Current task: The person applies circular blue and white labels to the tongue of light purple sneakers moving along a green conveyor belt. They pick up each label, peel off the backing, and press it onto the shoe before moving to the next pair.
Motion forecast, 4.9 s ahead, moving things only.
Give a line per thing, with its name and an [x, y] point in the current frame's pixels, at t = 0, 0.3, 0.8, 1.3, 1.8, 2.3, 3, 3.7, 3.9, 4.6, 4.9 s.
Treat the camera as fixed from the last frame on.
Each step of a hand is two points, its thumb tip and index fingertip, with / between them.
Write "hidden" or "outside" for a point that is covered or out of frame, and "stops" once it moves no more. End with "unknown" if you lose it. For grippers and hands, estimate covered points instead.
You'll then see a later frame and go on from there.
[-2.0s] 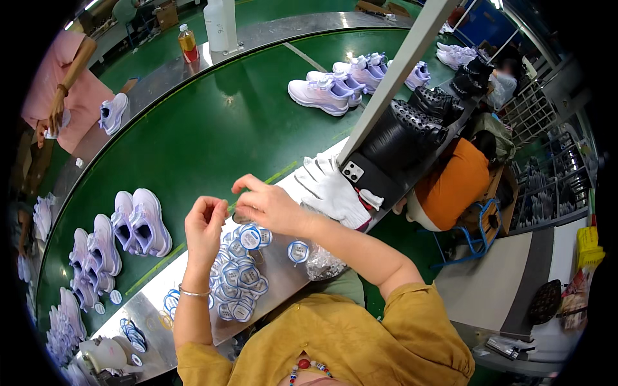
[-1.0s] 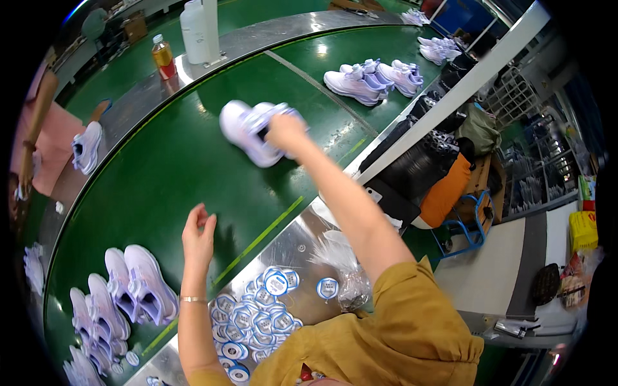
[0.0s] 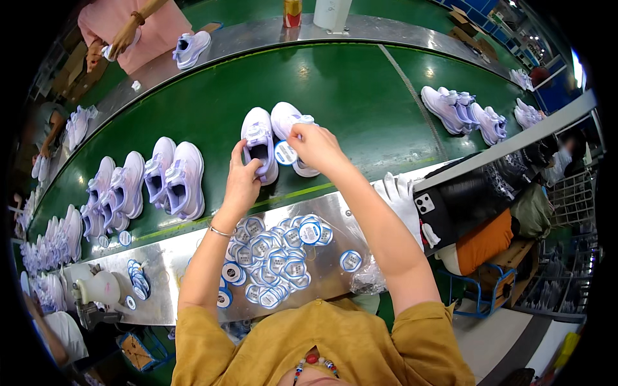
light purple sneaker: [258, 143] [198, 160] stops
light purple sneaker: [293, 133] [229, 151] stops
round blue and white tag: [286, 152] [284, 190] [270, 185] [256, 181] [266, 183] [259, 186] [254, 188] [245, 190] [242, 191] [234, 194] [232, 196]
left hand: [257, 178]/[260, 163] [264, 181]/[258, 176] [256, 181]/[255, 179] [237, 180]/[240, 177] [263, 176]/[266, 179] [255, 176]/[258, 176] [246, 184]/[243, 163] [241, 186]/[235, 163] [238, 186]/[230, 164] [233, 190]/[225, 166] [232, 191]/[224, 166]
right hand: [291, 140]/[294, 140] [299, 190]/[295, 186] [281, 187]/[280, 180] [273, 175]/[264, 166] [276, 161]/[271, 150] [270, 163]/[269, 163] [253, 173]/[253, 171] [245, 176]/[243, 160] [245, 178]/[242, 164] [240, 181]/[235, 165] [234, 185]/[230, 171]

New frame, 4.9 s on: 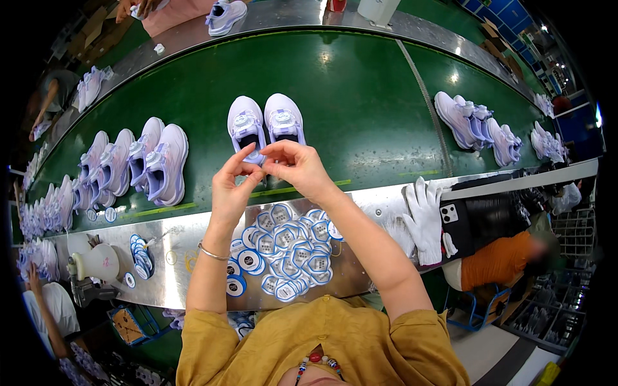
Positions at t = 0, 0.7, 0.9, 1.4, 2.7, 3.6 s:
light purple sneaker: [455, 120] [455, 120] [455, 120] [455, 120] [335, 121] [352, 141]
light purple sneaker: [475, 120] [475, 120] [475, 120] [475, 120] [380, 122] [411, 128]
round blue and white tag: [266, 180] [245, 183] [239, 184] [223, 186] stops
left hand: [262, 174]/[256, 146] [256, 176]/[248, 148] [252, 177]/[242, 150] [242, 184]/[243, 180] [339, 133]/[316, 113] [334, 141]/[339, 129]
right hand: [266, 168]/[263, 153] [261, 170]/[256, 154] [255, 175]/[251, 158] [367, 97]/[364, 91] [381, 163]/[387, 137] [371, 145]/[368, 137]

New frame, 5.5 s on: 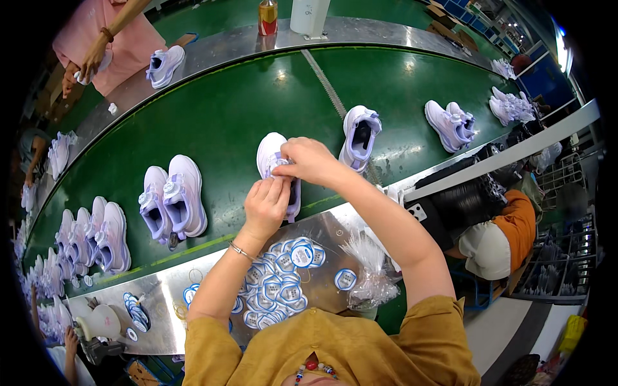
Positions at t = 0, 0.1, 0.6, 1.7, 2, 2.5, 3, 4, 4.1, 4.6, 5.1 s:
light purple sneaker: [277, 174] [276, 174] [268, 177] [258, 184] [259, 184] [272, 186] [249, 187] stops
light purple sneaker: [359, 139] [359, 139] [359, 139] [347, 140] [325, 150] [319, 154] [311, 152] [303, 160] [302, 159] [295, 162] [291, 164]
left hand: [285, 192]/[287, 176] [284, 192]/[286, 176] [277, 195]/[280, 180] [259, 188]/[243, 175] [260, 175]/[250, 170] [261, 169]/[245, 157] [294, 159]/[295, 146] [303, 169]/[308, 157] [303, 169]/[307, 158] [296, 174]/[299, 160] [294, 179]/[297, 165]
right hand: [283, 168]/[279, 158] [280, 170]/[281, 160] [274, 174]/[273, 161] [335, 158]/[348, 149] [327, 182]/[333, 174] [333, 162]/[343, 141] [331, 150]/[325, 141] [302, 148]/[301, 141] [299, 150]/[299, 143] [290, 152]/[295, 142] [290, 157]/[290, 146]

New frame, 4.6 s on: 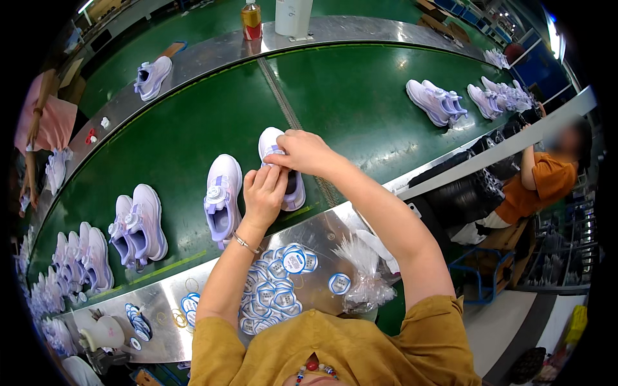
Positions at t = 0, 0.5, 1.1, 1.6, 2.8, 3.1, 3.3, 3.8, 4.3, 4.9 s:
light purple sneaker: [223, 198] [223, 198] [223, 198] [223, 198] [223, 198] [223, 198] [223, 198] [189, 215] [282, 146] [268, 153]
light purple sneaker: [281, 168] [278, 170] [273, 171] [268, 173] [259, 176] [258, 178] [256, 176] [250, 179] [317, 141] [300, 143]
left hand: [282, 180]/[284, 166] [281, 185]/[283, 171] [274, 187]/[276, 173] [269, 191]/[270, 176] [255, 194]/[256, 180] [252, 195]/[253, 183] [250, 196]/[250, 183] [204, 239]/[197, 220] [301, 174]/[300, 153] [320, 248]/[325, 231]
right hand: [276, 158]/[280, 148] [276, 163]/[275, 152] [266, 169]/[271, 159] [259, 169]/[265, 156] [254, 172]/[254, 159] [250, 174]/[250, 162] [247, 175]/[248, 163] [269, 217]/[260, 193] [337, 190]/[333, 175] [336, 246]/[330, 232]

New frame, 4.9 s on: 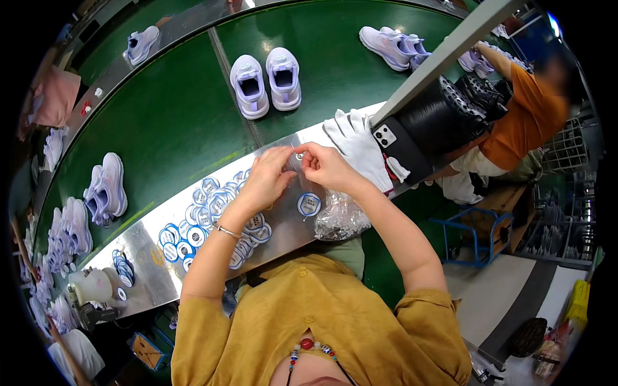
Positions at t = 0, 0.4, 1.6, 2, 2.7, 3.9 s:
round blue and white tag: [309, 205] [294, 189] hidden [267, 134] [241, 120] hidden
left hand: [288, 170]/[292, 152] [282, 145]/[282, 145] [244, 118]/[240, 118] [219, 115]/[221, 116] [227, 112]/[226, 115] [225, 128]/[217, 103]
right hand: [305, 169]/[298, 156] [284, 161]/[283, 145] [254, 116]/[257, 118] [254, 124]/[255, 121] [242, 106]/[243, 107] [225, 125]/[228, 121]

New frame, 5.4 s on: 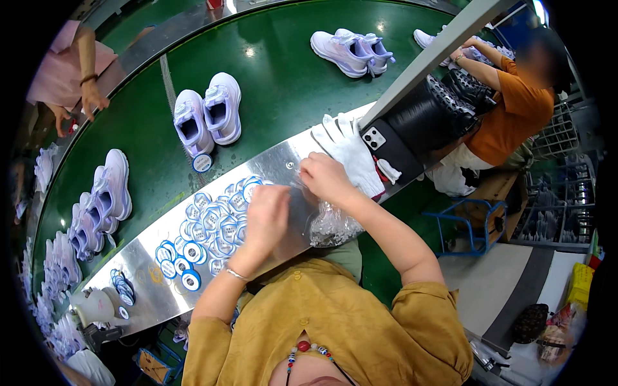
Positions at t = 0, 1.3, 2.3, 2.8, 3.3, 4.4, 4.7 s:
round blue and white tag: hidden [261, 181] [265, 175] [280, 188] [274, 158] [270, 181] [222, 249]
round blue and white tag: hidden [261, 192] [284, 209] [247, 280] [207, 349] hidden hidden
left hand: [283, 199]/[284, 189] [259, 197]/[254, 190] [278, 207]/[277, 210] [245, 281]/[243, 275] [205, 349]/[206, 348] [160, 315]/[161, 313] [183, 344]/[182, 342]
right hand: [303, 173]/[305, 170] [292, 185]/[294, 185] [272, 179]/[271, 163] [285, 178]/[292, 176] [292, 137]/[295, 141] [294, 158]/[300, 161] [247, 227]/[254, 229]

